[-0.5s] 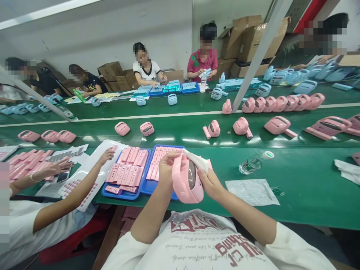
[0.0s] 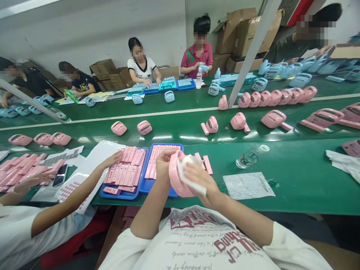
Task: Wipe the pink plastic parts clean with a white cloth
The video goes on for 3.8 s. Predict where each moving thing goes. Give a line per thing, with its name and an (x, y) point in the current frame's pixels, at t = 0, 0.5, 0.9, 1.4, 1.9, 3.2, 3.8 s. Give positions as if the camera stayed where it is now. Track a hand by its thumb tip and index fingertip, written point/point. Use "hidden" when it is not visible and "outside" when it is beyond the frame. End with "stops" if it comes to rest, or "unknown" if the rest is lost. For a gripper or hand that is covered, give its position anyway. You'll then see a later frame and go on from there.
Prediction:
pink toy speaker with handle: (181, 175) (189, 173) (190, 161) (195, 165) (195, 172) (184, 144) (175, 125)
white wiping cloth: (190, 174) (204, 187) (210, 155) (207, 152) (192, 152) (189, 141) (218, 161)
right hand: (196, 187)/(184, 171) (204, 170)/(190, 162) (201, 163)/(198, 148) (210, 142)/(205, 155) (192, 162)/(181, 157) (187, 153)/(186, 140) (222, 155)/(216, 158)

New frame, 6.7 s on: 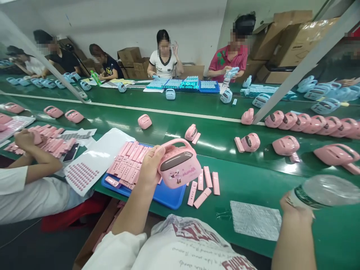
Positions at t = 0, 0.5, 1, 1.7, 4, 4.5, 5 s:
pink toy speaker with handle: (179, 165) (187, 176) (190, 176) (200, 180) (201, 169) (205, 175) (198, 171)
white wiping cloth: hidden (301, 200) (305, 195) (216, 167) hidden (236, 172) (202, 187)
clear plastic bottle: hidden (341, 209) (262, 191) stops
left hand: (166, 148)/(170, 149) (171, 163)/(175, 161) (169, 167)/(174, 166) (186, 159)/(190, 167) (201, 169)/(204, 167) (204, 168)/(211, 165) unknown

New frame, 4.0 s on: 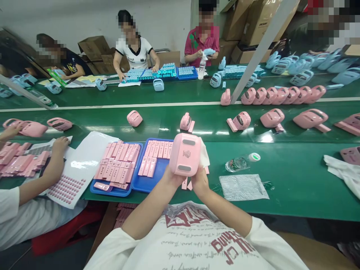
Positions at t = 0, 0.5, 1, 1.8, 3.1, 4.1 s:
pink toy speaker with handle: (186, 154) (187, 158) (180, 154) (173, 149) (165, 116) (168, 121)
white wiping cloth: hidden (211, 148) (188, 170) (180, 153) (212, 170) (210, 169)
flat pink plastic stick: hidden hidden hidden (196, 156) (196, 156) (168, 122)

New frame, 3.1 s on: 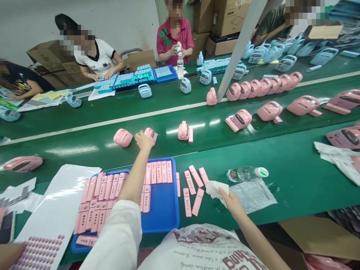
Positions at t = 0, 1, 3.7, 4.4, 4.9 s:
pink toy speaker with handle: (150, 137) (165, 134) stops
pink toy speaker with handle: (123, 137) (123, 137) outside (177, 267) (174, 250)
white wiping cloth: (217, 191) (214, 190) (274, 163) (193, 232) outside
flat pink plastic stick: (196, 176) (156, 139) (174, 139) stops
left hand: (154, 137)/(149, 133) (160, 148)/(157, 143) outside/(126, 244) (159, 228)/(155, 213) unknown
right hand: (217, 187)/(214, 189) (215, 186)/(212, 187) (272, 171)/(274, 159) (194, 269)/(173, 226) outside

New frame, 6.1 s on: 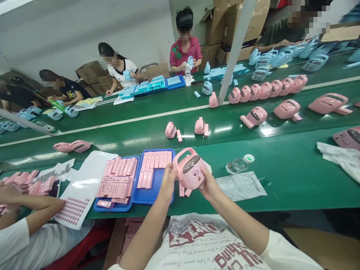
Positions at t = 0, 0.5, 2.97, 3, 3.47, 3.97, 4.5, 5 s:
pink toy speaker with handle: (189, 169) (211, 173) (220, 168) (220, 168) (213, 173) (207, 160) (221, 178) (211, 168)
white wiping cloth: (206, 167) (228, 156) (231, 152) (231, 152) (226, 165) (220, 174) (235, 161) (230, 154)
left hand: (180, 166)/(179, 160) (214, 189)/(203, 164) (210, 164)/(214, 163) (211, 165)/(215, 163) (209, 170)/(206, 160) (208, 159)/(209, 157) (210, 165)/(211, 166) (209, 162)/(211, 159)
right hand: (200, 165)/(193, 161) (225, 164)/(213, 152) (228, 152)/(213, 152) (227, 152)/(213, 152) (217, 158)/(208, 161) (218, 192)/(210, 178) (234, 169)/(211, 160) (232, 159)/(218, 149)

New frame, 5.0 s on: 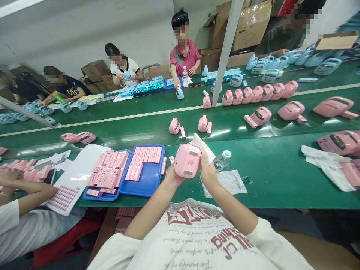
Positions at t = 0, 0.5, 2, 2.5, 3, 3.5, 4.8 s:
pink toy speaker with handle: (187, 160) (174, 169) (149, 125) stops
white wiping cloth: (203, 148) (193, 174) (192, 170) (193, 171) (194, 173) (193, 176) (199, 157)
flat pink plastic stick: hidden hidden (175, 166) (164, 138) (160, 133) stops
flat pink plastic stick: (159, 154) (159, 154) (159, 154) (159, 154) (159, 154) (157, 161) (180, 174)
left hand: (186, 155)/(189, 153) (172, 155)/(178, 161) (169, 146)/(170, 143) (164, 139)/(161, 137) (161, 158)/(158, 156) (158, 159)/(158, 160) (177, 171)/(185, 174)
right hand: (202, 152)/(195, 143) (186, 191)/(187, 167) (192, 164)/(192, 167) (193, 165)/(194, 168) (194, 167)/(195, 170) (196, 171)/(196, 172) (209, 159)/(199, 156)

